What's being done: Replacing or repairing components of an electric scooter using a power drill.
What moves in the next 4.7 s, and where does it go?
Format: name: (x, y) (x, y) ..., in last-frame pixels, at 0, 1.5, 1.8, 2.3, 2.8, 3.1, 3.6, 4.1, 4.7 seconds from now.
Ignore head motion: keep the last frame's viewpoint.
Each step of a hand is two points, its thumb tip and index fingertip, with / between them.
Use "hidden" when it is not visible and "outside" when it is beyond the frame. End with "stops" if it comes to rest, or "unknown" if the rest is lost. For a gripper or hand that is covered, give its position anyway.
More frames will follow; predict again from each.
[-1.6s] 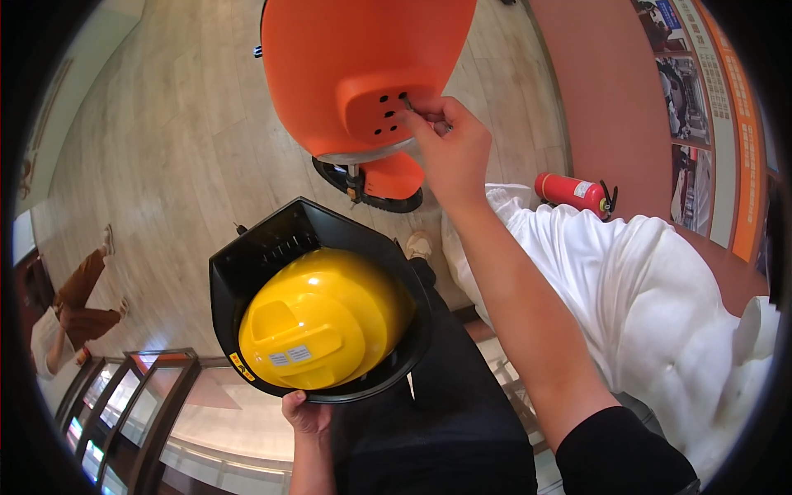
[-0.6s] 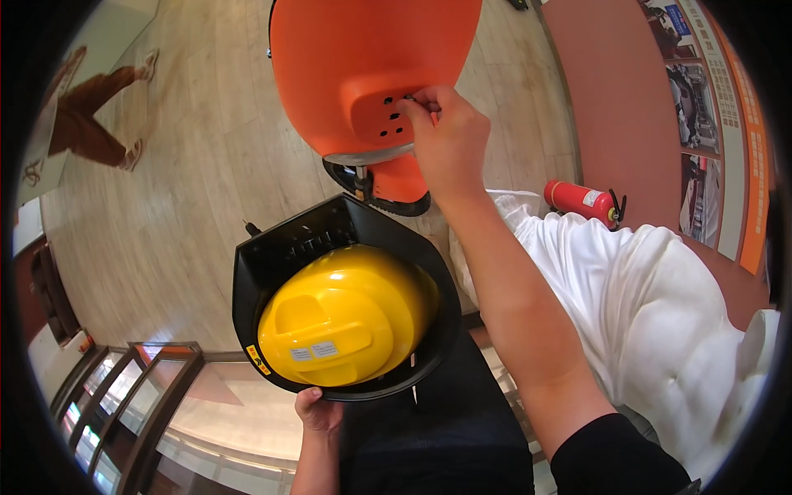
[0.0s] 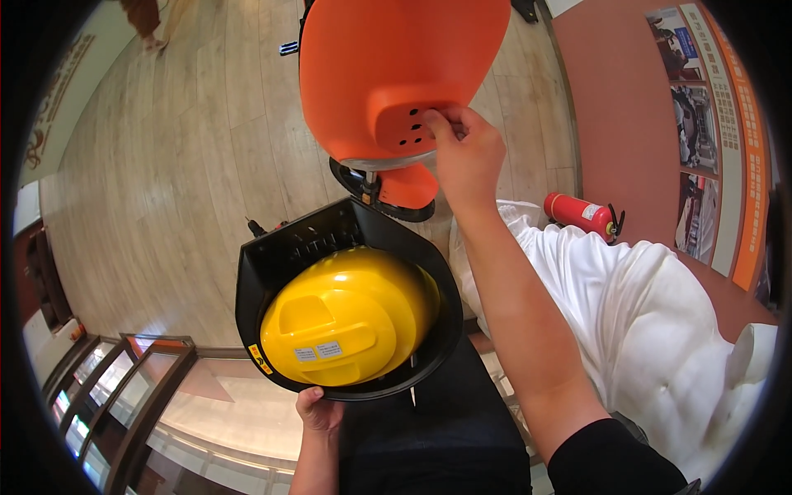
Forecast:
black plastic basket with yellow helmet: (346, 301) (273, 338) (260, 350) (225, 362) (204, 351) (176, 374) (168, 391) (172, 363) (204, 348)
small metal bolt: (423, 114) (273, 360) (210, 373) hidden hidden hidden hidden hidden hidden
left hand: (318, 392)/(319, 353) (274, 420)/(268, 387) (265, 428)/(253, 395) (253, 428)/(237, 396) (226, 398)/(192, 390) (225, 448)/(175, 452) (188, 435)/(149, 444) (181, 412)/(144, 380) (172, 381)/(180, 366)
right hand: (430, 114)/(435, 120) (276, 366)/(262, 344) (213, 378)/(209, 372) (214, 335)/(222, 325) (220, 303)/(213, 312) (196, 302)/(187, 313) (197, 342)/(188, 348) (185, 317)/(180, 326) (309, 170)/(306, 172)

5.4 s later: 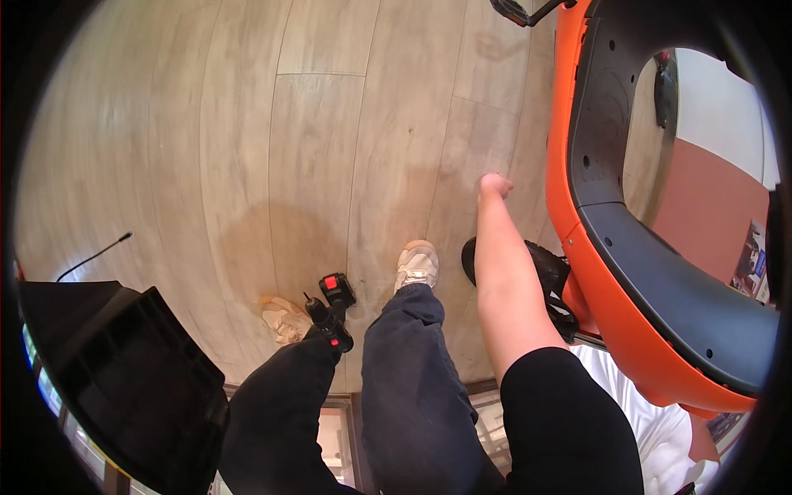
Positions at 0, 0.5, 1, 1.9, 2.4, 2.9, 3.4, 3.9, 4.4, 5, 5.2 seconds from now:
black plastic basket with yellow helmet: (124, 384) (159, 398) (167, 388) hidden outside outside (512, 492) (477, 490) (464, 486) stops
small metal bolt: hidden hidden hidden outside outside (685, 417) (694, 379) (701, 382) stops
left hand: (226, 447)/(224, 416) (221, 422)/(225, 392) (186, 420)/(192, 393) unknown
right hand: (497, 177)/(506, 187) (491, 149)/(500, 150) (491, 153)/(497, 159) outside outside (684, 422)/(686, 413) (693, 385)/(693, 374) (698, 388)/(699, 378) (699, 384)/(698, 378) stops

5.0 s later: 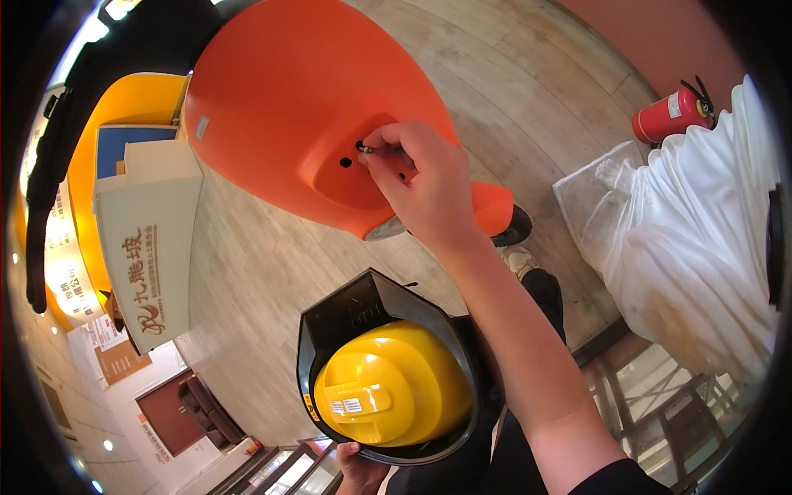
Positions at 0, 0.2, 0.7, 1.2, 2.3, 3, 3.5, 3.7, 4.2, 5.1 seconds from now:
black plastic basket with yellow helmet: (394, 369) (387, 370) (401, 375) (395, 376) (341, 373) (349, 357) (354, 346) (401, 340) (513, 289) (509, 282)
left hand: (355, 446)/(368, 413) (355, 447)/(367, 413) (377, 455)/(386, 428) (387, 459)/(396, 432) (311, 442)/(320, 405) unknown
right hand: (371, 155)/(378, 144) (371, 154)/(379, 144) (439, 43)/(436, 62) (416, 3)/(410, 13) (308, 48)/(320, 27) outside outside outside (264, 4)/(270, 1) outside

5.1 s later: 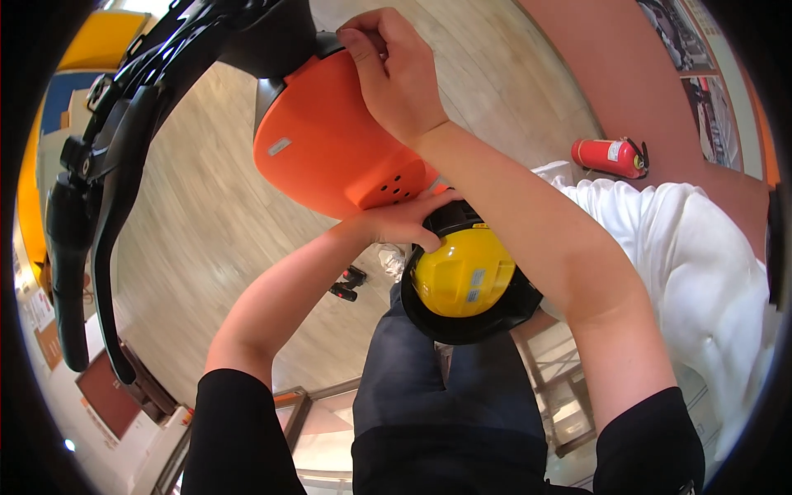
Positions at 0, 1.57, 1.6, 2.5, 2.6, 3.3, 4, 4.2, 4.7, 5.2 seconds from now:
black plastic basket with yellow helmet: (470, 275) (497, 258) (497, 260) (492, 258) (491, 260) (488, 259) stops
left hand: (432, 250)/(468, 197) (443, 233)/(450, 210) (443, 234)/(452, 208) (450, 231)/(461, 196) (449, 232)/(462, 196) (449, 236)/(461, 206) (445, 240)/(457, 203) (442, 239)/(456, 200) (448, 246)/(468, 200) (449, 249)/(473, 199)
right hand: (351, 29)/(356, 28) (399, 183)/(407, 186) (398, 183)/(407, 185) (394, 182)/(404, 179) (393, 182)/(404, 178) (394, 182)/(404, 178) (392, 179)/(403, 174) (391, 177)/(403, 173) (392, 176)/(404, 176) (398, 172)/(405, 177)

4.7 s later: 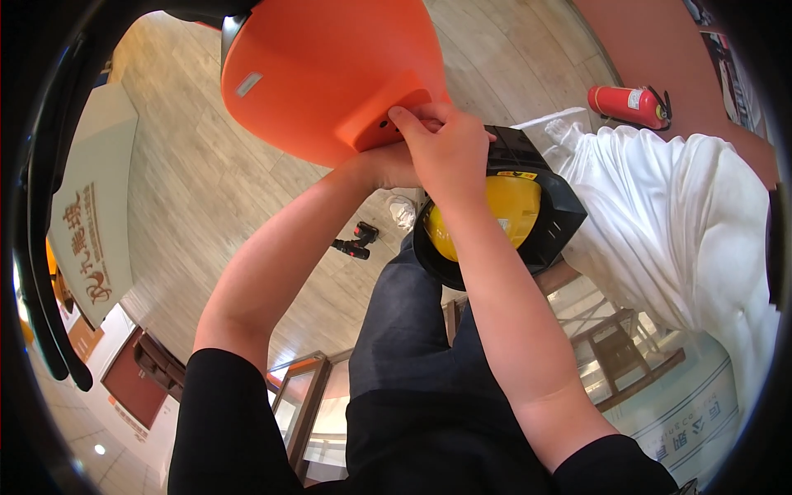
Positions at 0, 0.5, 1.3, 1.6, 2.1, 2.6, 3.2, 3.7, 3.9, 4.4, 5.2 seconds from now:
black plastic basket with yellow helmet: (506, 209) (506, 210) (497, 213) (495, 210) (494, 224) (493, 273) (494, 289) (497, 279) (497, 284) (497, 303) (452, 312)
left hand: (465, 193)/(485, 141) (467, 197)/(491, 140) (474, 190)/(493, 145) (473, 193)/(492, 146) (441, 218)/(478, 150) (418, 333)/(424, 285) (433, 365)/(424, 313) (471, 371)/(392, 333) (483, 378)/(393, 350) (489, 413)/(386, 384) (465, 393)/(380, 363)
right hand: (396, 115)/(411, 116) (403, 110)/(412, 118) (409, 111)/(414, 122) (416, 115)/(419, 125) (603, 216)/(599, 217) (573, 234)/(570, 223) (613, 205)/(608, 218) (576, 174)/(555, 176) (571, 172)/(547, 179) (572, 192)/(557, 208) (524, 156)/(519, 184)

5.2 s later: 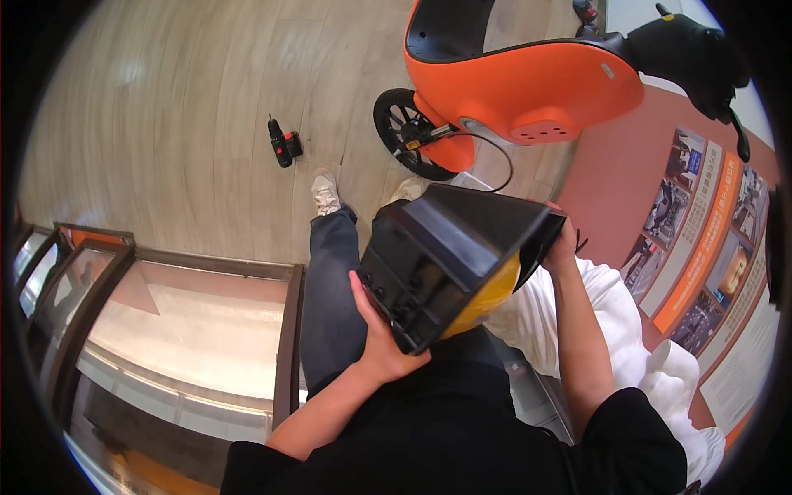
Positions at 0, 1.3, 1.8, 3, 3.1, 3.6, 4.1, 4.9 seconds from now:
black plastic basket with yellow helmet: (455, 262) (241, 333) (289, 456) (409, 384) (442, 360) (448, 376) (400, 364) (359, 365)
left hand: (429, 344)/(353, 277) (186, 360)/(210, 272) (159, 363)/(182, 283) (250, 469)/(229, 321) (127, 433)/(130, 327) (82, 436)/(169, 369) (175, 377)/(237, 351) (206, 329)/(219, 306)
right hand: (559, 204)/(542, 214) (557, 463)/(540, 470) outside (718, 217)/(710, 208) (612, 263)/(587, 260) (621, 244)/(583, 249) (573, 250)/(555, 280) (608, 332)/(598, 326)

